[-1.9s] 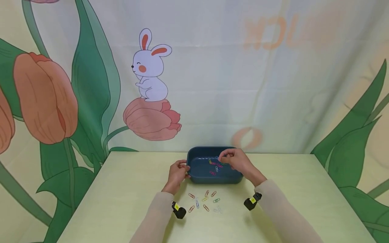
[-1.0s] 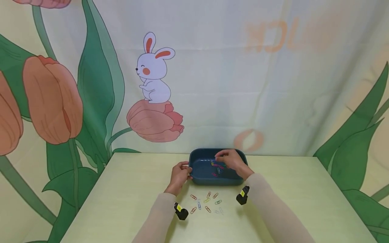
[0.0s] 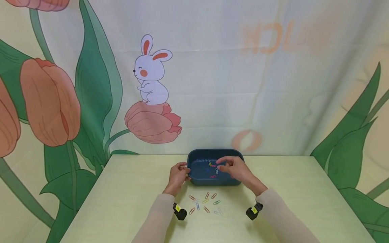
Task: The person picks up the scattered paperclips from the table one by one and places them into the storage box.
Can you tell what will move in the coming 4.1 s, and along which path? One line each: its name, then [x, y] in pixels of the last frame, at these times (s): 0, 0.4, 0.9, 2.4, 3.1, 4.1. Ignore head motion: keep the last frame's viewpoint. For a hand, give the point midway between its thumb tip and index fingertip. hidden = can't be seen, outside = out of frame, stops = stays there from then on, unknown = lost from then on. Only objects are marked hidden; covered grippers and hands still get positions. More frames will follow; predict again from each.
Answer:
white paperclip: [220, 211] [220, 211] [220, 211] [220, 211] [221, 209] [224, 179]
right hand: [210, 160] [212, 167] [214, 182] [213, 199] [215, 199] [217, 170]

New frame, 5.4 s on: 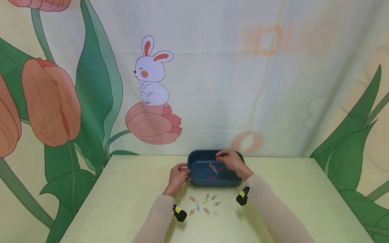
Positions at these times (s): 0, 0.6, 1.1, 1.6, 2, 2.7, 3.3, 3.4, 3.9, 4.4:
right hand: [210, 153] [210, 154] [212, 168] [207, 185] [208, 193] [210, 193] [211, 194] stops

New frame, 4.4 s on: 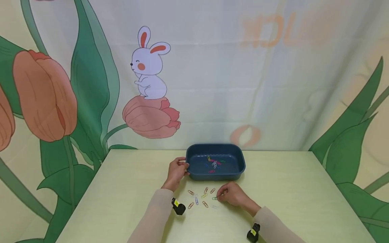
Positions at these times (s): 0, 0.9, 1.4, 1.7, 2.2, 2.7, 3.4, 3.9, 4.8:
green paperclip: [215, 198] [215, 200] [215, 199] [215, 199] [215, 200] [215, 200] [221, 187] [221, 168] [215, 156]
right hand: [211, 190] [211, 190] [211, 190] [209, 191] [210, 191] [210, 191] [213, 178] [214, 162] [209, 149]

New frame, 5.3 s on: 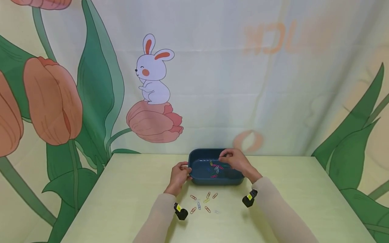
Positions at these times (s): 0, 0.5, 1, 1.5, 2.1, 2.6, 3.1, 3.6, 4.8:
left hand: [186, 160] [186, 160] [186, 160] [186, 161] [186, 160] [186, 160] [185, 160] [183, 165] [191, 200]
right hand: [212, 154] [224, 151] [235, 152] [237, 155] [234, 157] stops

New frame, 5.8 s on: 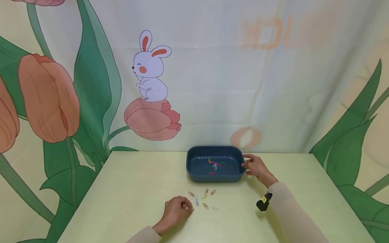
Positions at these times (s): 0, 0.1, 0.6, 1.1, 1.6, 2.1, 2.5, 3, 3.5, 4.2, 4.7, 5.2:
red paperclip: [193, 209] [192, 209] [197, 191] [198, 172] [202, 156] [204, 150] [199, 165] stops
left hand: [188, 199] [188, 199] [193, 182] [193, 165] [198, 152] [199, 146] [199, 145] [196, 145] [195, 156] [192, 177] [188, 184] [187, 186]

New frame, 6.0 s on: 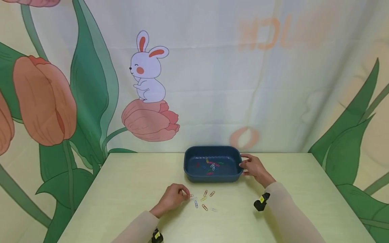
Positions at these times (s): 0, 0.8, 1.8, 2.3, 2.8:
red paperclip: [190, 196] [193, 180] [203, 152] [204, 149] [206, 164]
left hand: [186, 187] [189, 172] [196, 149] [198, 145] [199, 143]

